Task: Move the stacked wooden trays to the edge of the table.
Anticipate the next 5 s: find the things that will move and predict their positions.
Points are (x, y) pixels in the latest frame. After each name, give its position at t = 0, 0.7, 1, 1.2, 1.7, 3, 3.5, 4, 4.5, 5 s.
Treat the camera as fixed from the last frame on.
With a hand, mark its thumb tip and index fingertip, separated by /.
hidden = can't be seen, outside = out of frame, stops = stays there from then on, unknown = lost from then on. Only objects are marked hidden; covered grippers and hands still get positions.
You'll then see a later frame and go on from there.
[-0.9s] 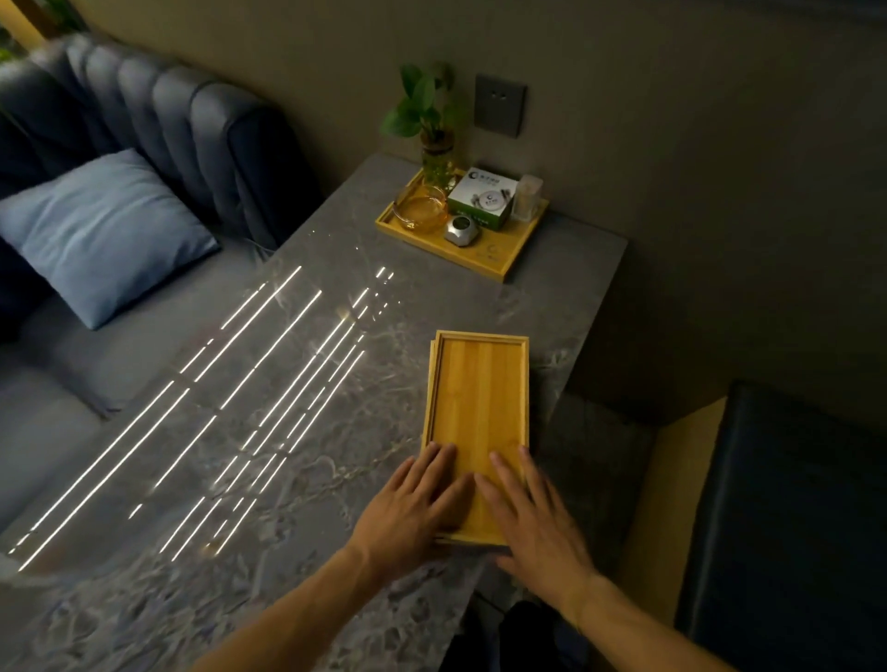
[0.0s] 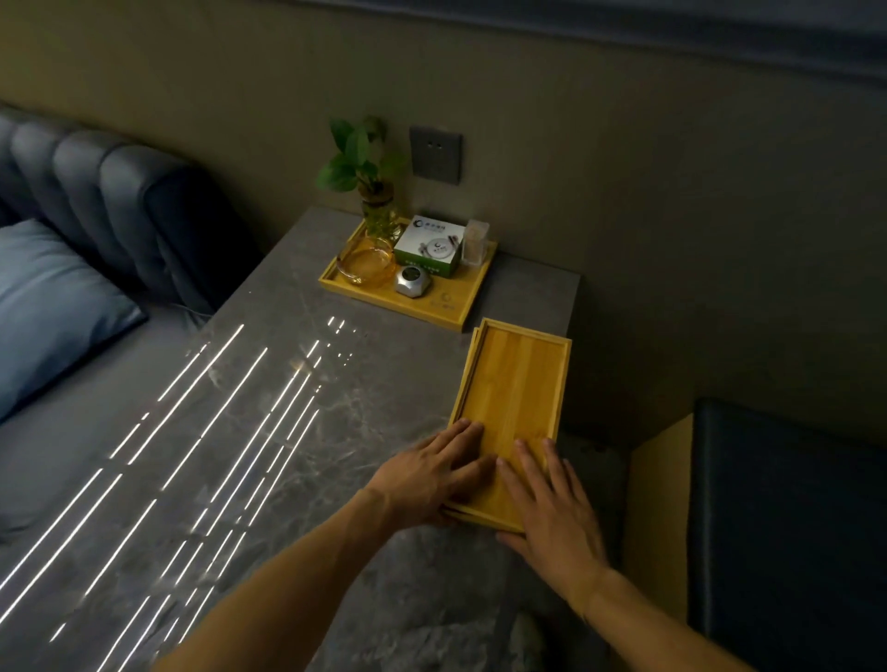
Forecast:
stack of empty wooden trays: (509, 418) (517, 336) (514, 317) (515, 309) (519, 302) stops
left hand: (451, 515)/(495, 443) (465, 422)/(504, 360) (464, 396)/(503, 336) (464, 386)/(502, 328) (469, 379)/(504, 321) (472, 308)/(466, 303) (477, 314)/(473, 311) (480, 306)/(467, 299) (476, 381)/(481, 317) (469, 378)/(479, 321)
right hand: (495, 527)/(500, 450) (505, 428)/(510, 362) (501, 406)/(508, 340) (500, 396)/(507, 331) (503, 389)/(511, 326) (569, 315)/(542, 305) (581, 328)/(557, 317) (566, 329)/(551, 310) (536, 414)/(514, 358) (527, 399)/(511, 355)

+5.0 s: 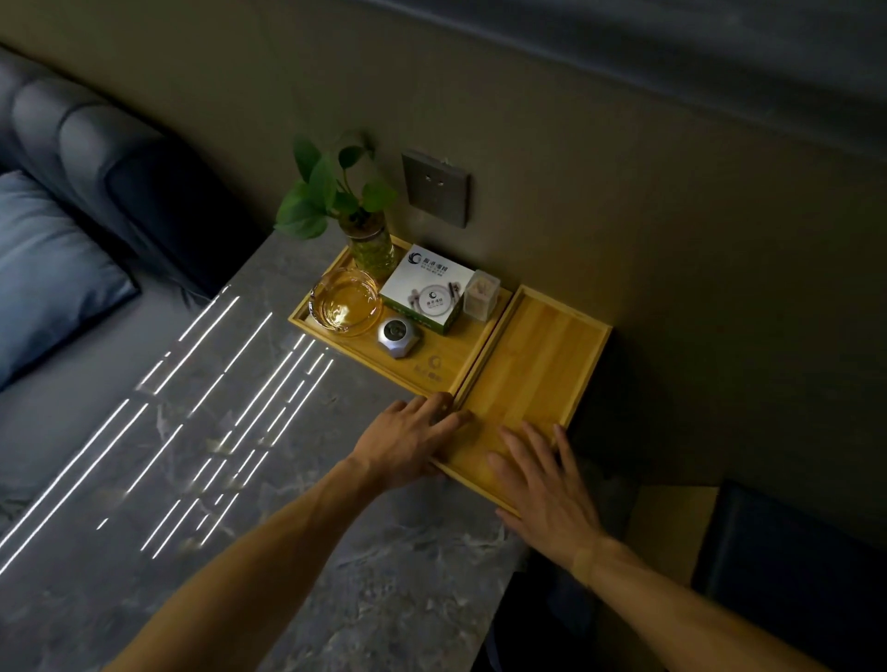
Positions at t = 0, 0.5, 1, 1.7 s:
left hand: (442, 479)/(466, 409) (436, 472)/(455, 392) (441, 475)/(449, 390) (458, 435)/(450, 385)
right hand: (505, 522)/(497, 462) (510, 536)/(500, 451) (539, 460)/(594, 409) (524, 425)/(569, 393)

